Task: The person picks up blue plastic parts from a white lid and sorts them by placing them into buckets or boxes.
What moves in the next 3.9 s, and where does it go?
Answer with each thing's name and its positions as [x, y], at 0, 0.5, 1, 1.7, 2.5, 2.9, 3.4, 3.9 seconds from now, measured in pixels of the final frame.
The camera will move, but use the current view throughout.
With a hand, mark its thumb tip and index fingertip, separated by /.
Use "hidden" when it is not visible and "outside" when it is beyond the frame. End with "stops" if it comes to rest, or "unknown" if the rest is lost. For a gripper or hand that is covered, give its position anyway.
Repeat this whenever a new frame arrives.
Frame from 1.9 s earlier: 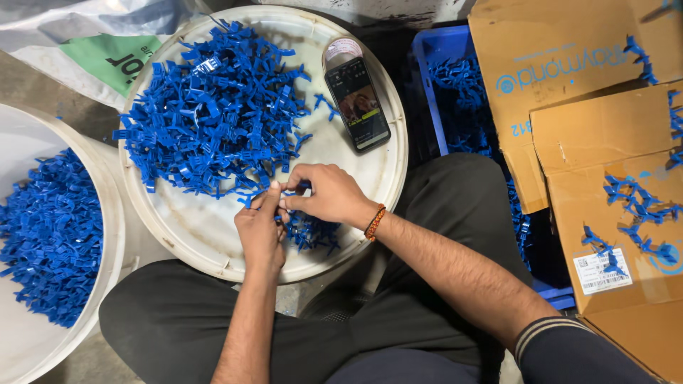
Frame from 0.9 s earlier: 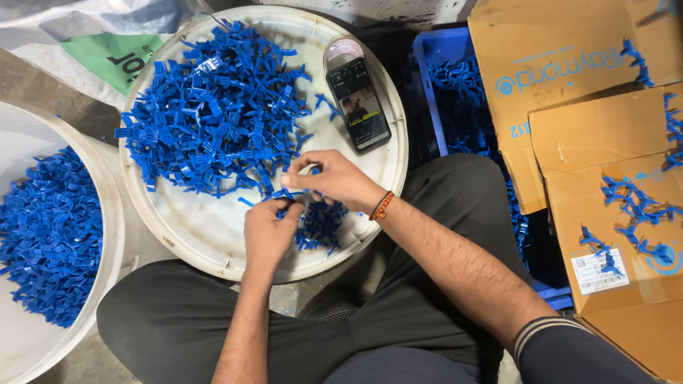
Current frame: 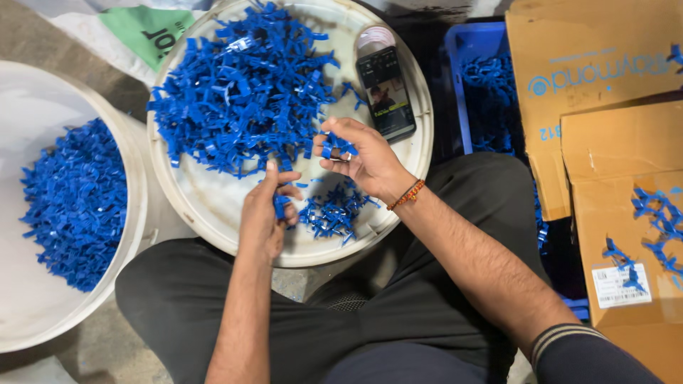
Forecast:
handful of blue plastic parts: [281, 206] [287, 198] [281, 196] [293, 198] [280, 188] [307, 199] stops
small bunch of blue plastic clips: hidden hidden [316, 148] [323, 165] [337, 173] [338, 170] hidden hidden
left hand: [272, 167]/[298, 180] [276, 173]/[290, 178] [284, 179]/[278, 173] [291, 167]/[292, 172] [308, 174]/[305, 175] [330, 199]/[322, 193] [333, 200]/[319, 186] [331, 197]/[318, 186]
right hand: [338, 120]/[325, 126] [331, 114]/[312, 112] [310, 155]/[313, 143] [320, 152]/[314, 154] [333, 177]/[331, 176] [322, 150]/[319, 157] [322, 156]/[318, 133] [323, 161]/[329, 145]

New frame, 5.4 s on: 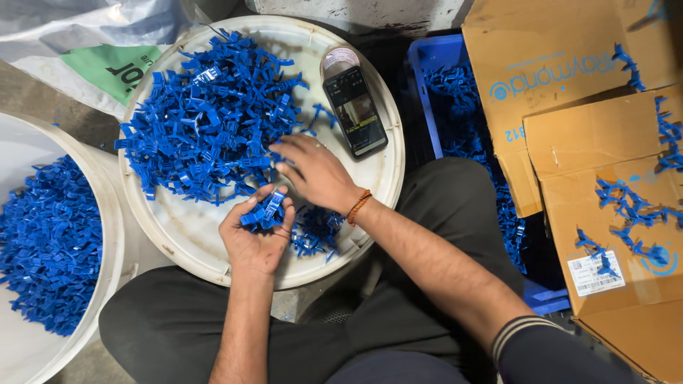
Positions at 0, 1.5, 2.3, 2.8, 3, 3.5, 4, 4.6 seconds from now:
handful of blue plastic parts: [264, 212] [263, 215] [255, 217] [276, 223] [277, 224] [246, 214] [256, 220] [237, 223]
left hand: [250, 199]/[268, 189] [263, 188]/[264, 187] [267, 195]/[263, 196] [290, 201]/[290, 193] [292, 201]/[293, 197] [235, 189]/[248, 185] [255, 197]/[260, 187] [229, 201]/[235, 196]
right hand: [280, 174]/[272, 148] [280, 180]/[283, 171] [294, 218]/[297, 214] [281, 185]/[283, 186] [281, 175]/[281, 185] [314, 188]/[310, 181] [289, 186]/[290, 178] [280, 185]/[282, 178]

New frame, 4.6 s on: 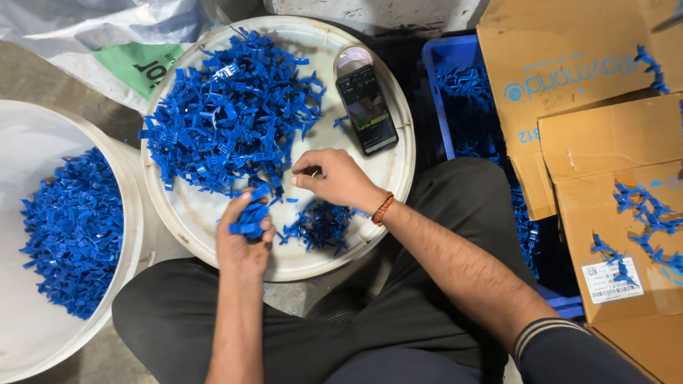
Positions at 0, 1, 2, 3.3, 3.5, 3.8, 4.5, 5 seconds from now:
handful of blue plastic parts: hidden hidden hidden hidden hidden [248, 177] [269, 187] [268, 204]
blue plastic clips on a sprue: hidden hidden [268, 170] [287, 179] [274, 181] [283, 188] [289, 190] [291, 203]
left hand: [244, 195]/[249, 191] outside [260, 177]/[244, 171] [275, 189]/[276, 189] [241, 176]/[259, 180] [264, 180]/[264, 174] [272, 184]/[276, 184] [285, 192]/[282, 192]
right hand: [294, 181]/[295, 174] [293, 196]/[296, 184] [287, 178]/[291, 163] [296, 180]/[302, 177] [288, 194]/[290, 192] [287, 198]/[289, 189] [286, 202]/[285, 185] [303, 212]/[313, 210]

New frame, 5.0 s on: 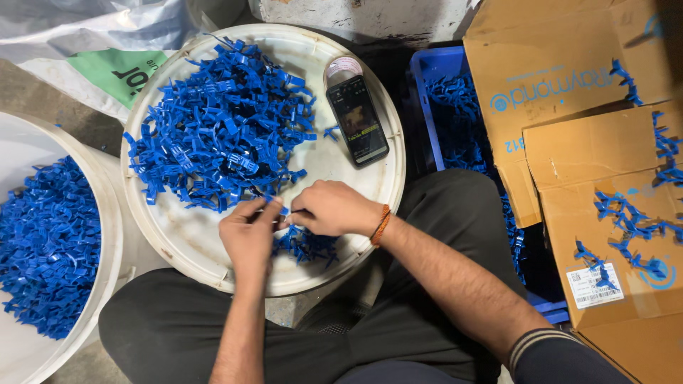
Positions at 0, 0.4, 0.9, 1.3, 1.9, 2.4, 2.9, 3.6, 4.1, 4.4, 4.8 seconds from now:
small bunch of blue plastic clips: hidden hidden [297, 184] [291, 202] [308, 186] [304, 221] hidden hidden hidden [294, 199] [295, 195]
left hand: [277, 200]/[274, 201] [243, 207]/[246, 202] [259, 199]/[262, 195] [257, 190]/[264, 199] [256, 194]/[267, 208] [275, 200]/[269, 206] [254, 215]/[257, 209] [254, 199]/[260, 198] [261, 201]/[261, 201] [249, 190]/[265, 198] [257, 195]/[262, 203]
right hand: [296, 221]/[306, 219] [293, 197]/[296, 177] [295, 194]/[300, 186] [292, 214]/[292, 205] [283, 190]/[295, 208] [296, 230]/[307, 225] [300, 202]/[289, 183] [290, 200]/[279, 186] [287, 206]/[284, 202] [275, 208]/[274, 200] [278, 209]/[281, 200]

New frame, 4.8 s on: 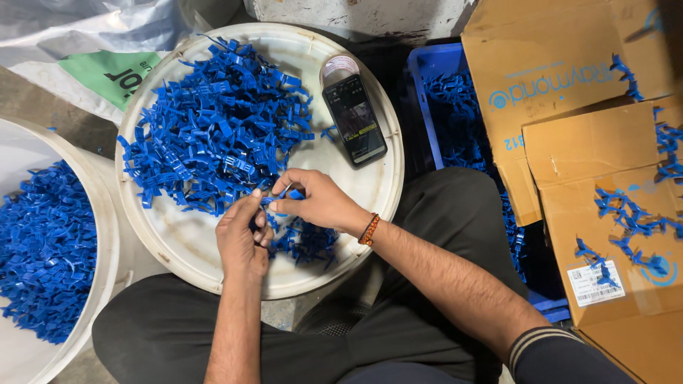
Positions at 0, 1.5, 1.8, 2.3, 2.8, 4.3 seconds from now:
handful of blue plastic parts: [256, 222] [273, 227] [262, 218] [257, 222] [226, 235] [251, 224]
small bunch of blue plastic clips: [291, 194] [306, 173] [275, 215] hidden hidden hidden
left hand: [253, 194]/[258, 202] [269, 195]/[284, 203] [253, 198]/[271, 197] [234, 194]/[260, 206] [223, 202]/[215, 207] [248, 189]/[249, 199]
right hand: [274, 208]/[277, 199] [286, 167]/[286, 178] [255, 228]/[247, 211] [268, 195]/[265, 188] [270, 204]/[269, 194] [286, 210]/[292, 219]

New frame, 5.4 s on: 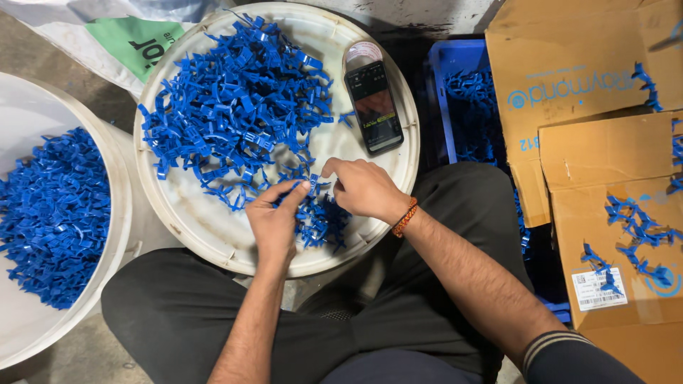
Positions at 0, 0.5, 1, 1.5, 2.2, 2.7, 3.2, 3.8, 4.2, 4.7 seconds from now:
handful of blue plastic parts: [280, 201] [288, 215] [287, 209] [277, 207] [264, 214] [289, 205] [277, 213] [290, 213] [291, 227] [265, 211]
left hand: [306, 184]/[303, 180] [292, 179]/[293, 188] [283, 180]/[293, 181] [271, 177]/[272, 182] [270, 187]/[259, 185] [281, 173]/[293, 185] [278, 186]/[275, 182] [289, 179]/[291, 185] [306, 194]/[302, 198] [264, 174]/[260, 182]
right hand: [331, 186]/[322, 175] [317, 189]/[321, 187] [305, 192]/[300, 166] [320, 157]/[317, 140] [315, 193]/[316, 174] [304, 185]/[298, 152] [325, 183]/[328, 179] [308, 188]/[308, 182] [331, 193]/[325, 188] [319, 182]/[323, 175]

